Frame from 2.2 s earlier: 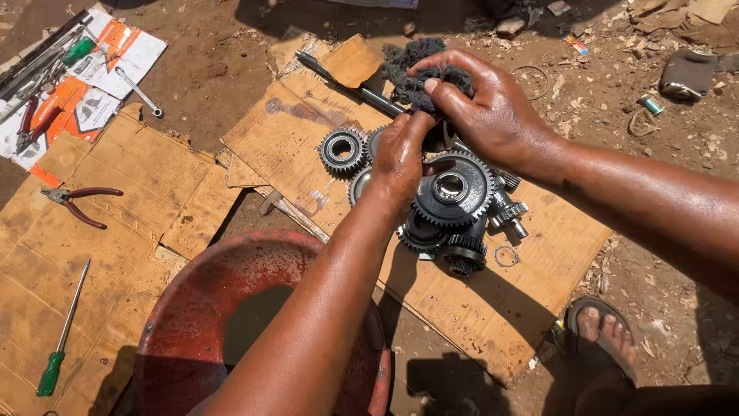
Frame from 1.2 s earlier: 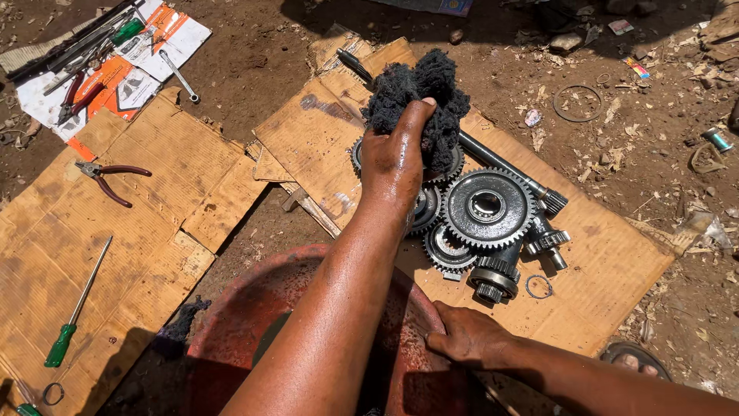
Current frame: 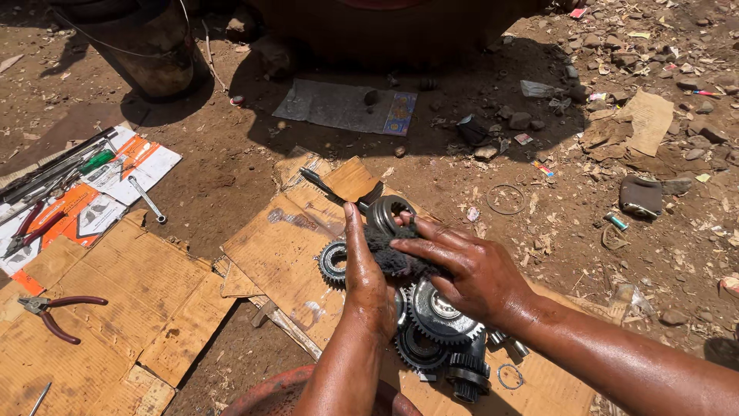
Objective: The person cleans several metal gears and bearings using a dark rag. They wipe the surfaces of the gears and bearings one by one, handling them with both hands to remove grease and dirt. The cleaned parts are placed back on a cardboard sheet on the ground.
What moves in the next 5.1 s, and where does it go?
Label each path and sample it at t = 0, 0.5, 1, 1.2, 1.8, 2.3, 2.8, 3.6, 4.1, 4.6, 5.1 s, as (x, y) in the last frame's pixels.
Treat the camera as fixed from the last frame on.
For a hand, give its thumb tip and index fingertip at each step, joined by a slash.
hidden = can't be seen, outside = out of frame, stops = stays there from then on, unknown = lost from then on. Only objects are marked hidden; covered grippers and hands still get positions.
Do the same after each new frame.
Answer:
dark rag: (395, 251) (409, 220) (420, 201) (427, 210) (412, 207) (412, 221) (429, 251) (421, 209) (393, 198) (428, 188) (410, 216)
splined metal bearing ring: (391, 216) (417, 259) (416, 242) (413, 234) (394, 233) hidden hidden (412, 239) (421, 242) (429, 245) (439, 261)
left hand: (348, 211)/(390, 210) (402, 232)/(420, 245) (407, 208)/(408, 204) (408, 201)/(414, 208) (381, 194)/(400, 203) (382, 210)/(395, 211) (394, 212)/(433, 227) (387, 208)/(423, 217) (395, 206)/(403, 218) (398, 227)/(413, 235) (418, 223)/(433, 229)
right hand: (430, 263)/(407, 227) (431, 244)/(415, 211) (425, 232)/(430, 199) (420, 225)/(434, 215) (416, 218)/(422, 193) (409, 209)/(415, 201) (444, 283)/(442, 238) (439, 226)/(433, 215) (427, 211)/(420, 204) (439, 225)/(428, 204) (443, 216)/(434, 209)

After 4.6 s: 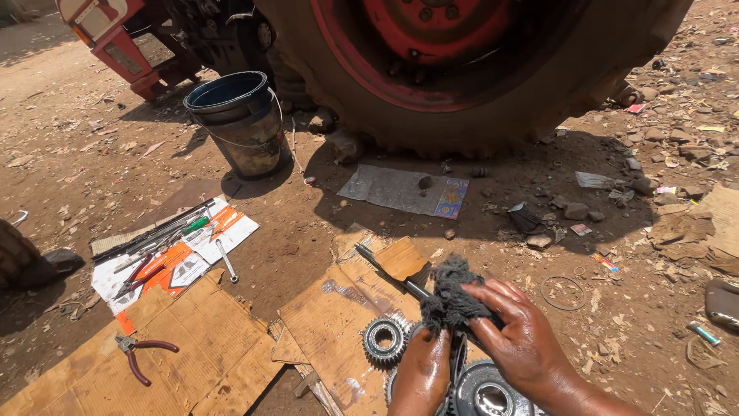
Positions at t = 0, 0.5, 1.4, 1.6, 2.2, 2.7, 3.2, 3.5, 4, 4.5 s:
dark rag: (455, 296) (436, 324) (447, 346) (506, 289) (462, 331) (523, 277) (463, 403) (510, 363) (588, 405) (627, 409)
splined metal bearing ring: (457, 356) (468, 378) (421, 346) (429, 344) (437, 331) (434, 350) (394, 375) (375, 387) (347, 405) (357, 380)
left hand: (423, 332)/(442, 339) (444, 332)/(462, 338) (402, 298)/(431, 306) (387, 299)/(433, 314) (457, 314)/(439, 311) (402, 305)/(440, 319) (449, 342)/(455, 358) (445, 356)/(431, 361) (364, 413)/(334, 388) (425, 354)/(418, 343)
right hand: (465, 341)/(455, 313) (471, 329)/(463, 317) (453, 371)/(461, 328) (492, 300)/(494, 292) (466, 359)/(477, 357) (514, 278)/(538, 275) (473, 408)/(467, 397) (527, 344)/(521, 346) (608, 394)/(615, 382) (646, 407)/(655, 399)

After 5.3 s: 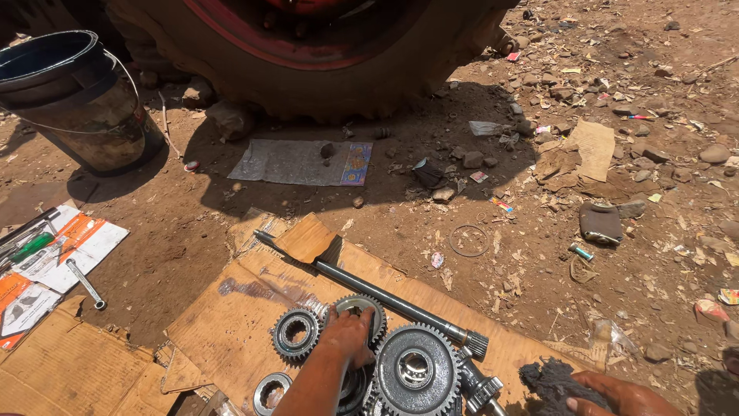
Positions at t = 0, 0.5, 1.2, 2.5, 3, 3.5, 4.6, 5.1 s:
dark rag: (557, 387) (507, 340) (371, 371) (294, 384) (352, 341) (366, 316) (377, 384) (421, 296)
medium steel gear: (359, 320) (347, 322) (295, 412) hidden outside outside outside outside
left hand: (377, 364)/(370, 308) (339, 290)/(341, 285) (285, 327)/(324, 334) outside/(261, 332) outside/(298, 330) outside/(326, 312) (231, 390)/(325, 339) (181, 401)/(312, 350)
right hand: (584, 403)/(586, 386) (521, 329)/(532, 318) (370, 382)/(373, 347) (276, 415)/(300, 345) (346, 369)/(347, 324) (363, 305)/(361, 303) outside/(368, 356) (366, 374)/(368, 309)

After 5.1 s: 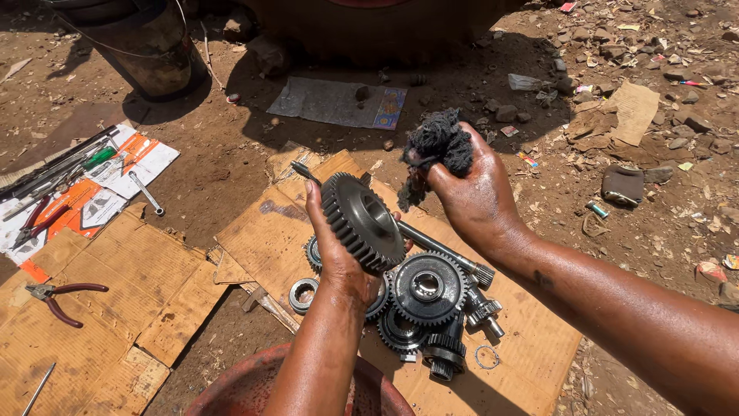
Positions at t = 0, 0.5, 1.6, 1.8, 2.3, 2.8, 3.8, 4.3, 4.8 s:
dark rag: (438, 147) (393, 171) (391, 191) (376, 204) (409, 183) (402, 233) (412, 210) (422, 223) (377, 200)
medium steel gear: (363, 222) (378, 233) (381, 247) (370, 262) (369, 227) (364, 226) (369, 230) (392, 241) (395, 234)
left hand: (308, 192)/(368, 193) (342, 187)/(388, 198) (346, 205)/(390, 212) (338, 213)/(377, 210) (325, 187)/(376, 195) (328, 191)/(359, 192) (340, 191)/(380, 205) (367, 197)/(390, 207) (404, 216)/(404, 206)
right hand: (405, 180)/(407, 158) (389, 194)/(398, 181) (393, 209)/(389, 197) (389, 241)/(377, 229) (413, 185)/(400, 169) (409, 242)/(411, 231) (420, 186)/(412, 207) (425, 218)/(420, 220) (391, 216)/(390, 195)

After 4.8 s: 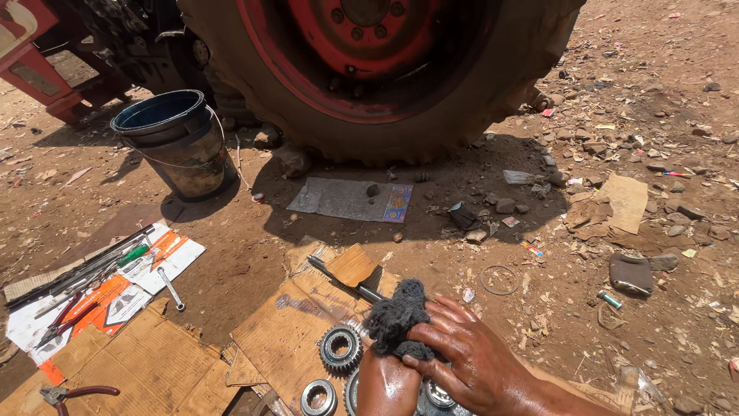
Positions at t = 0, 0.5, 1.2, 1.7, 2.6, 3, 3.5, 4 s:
dark rag: (397, 319) (428, 289) (480, 317) (500, 355) (433, 328) (466, 313) (479, 377) (524, 385)
medium steel gear: (414, 347) (416, 341) (483, 403) (456, 368) (433, 394) (433, 375) (404, 362) (302, 363)
left hand: (426, 334)/(424, 320) (436, 344)/(430, 330) (494, 365)/(501, 372) (445, 332)/(453, 331) (419, 327)/(445, 370) (437, 343)/(443, 362) (409, 336)/(415, 350) (312, 358)/(296, 356)
right hand: (413, 337)/(410, 311) (434, 321)/(438, 307) (489, 330)/(491, 317) (492, 326)/(495, 331) (437, 353)/(435, 337) (466, 314)/(460, 332) (460, 369)/(470, 381) (531, 391)/(536, 390)

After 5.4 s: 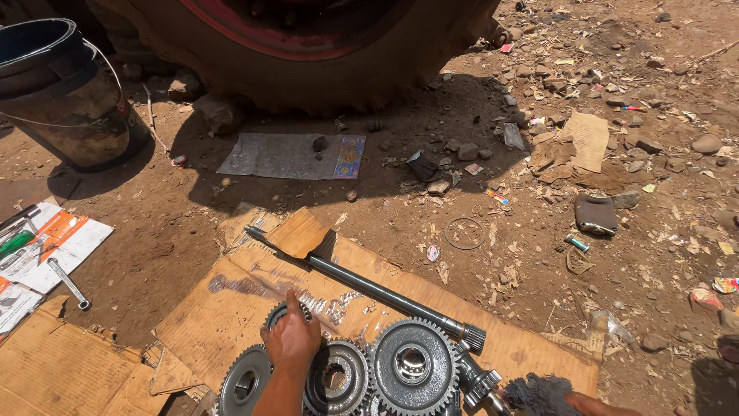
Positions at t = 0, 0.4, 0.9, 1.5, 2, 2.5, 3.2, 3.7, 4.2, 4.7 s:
dark rag: (540, 395) (505, 349) (378, 295) (313, 326) (302, 308) (424, 314) (388, 381) (346, 319) outside (390, 350)
small thick steel gear: (289, 321) (338, 312) outside outside outside outside outside outside hidden hidden
left hand: (316, 322)/(288, 292) (313, 265)/(319, 282) (321, 302)/(371, 297) (264, 310)/(295, 284) (291, 319)/(321, 300) (284, 314)/(302, 291) (313, 337)/(322, 310) (273, 331)/(291, 321) (275, 324)/(311, 324) (347, 350)/(364, 333)
right hand: (551, 405)/(569, 386) (514, 360)/(531, 343) (385, 317)/(402, 302) (358, 379)/(346, 337) (335, 373)/(347, 325) (407, 324)/(414, 295) outside/(376, 372) (350, 315)/(367, 314) (356, 342)/(339, 343) (355, 403)/(393, 315)

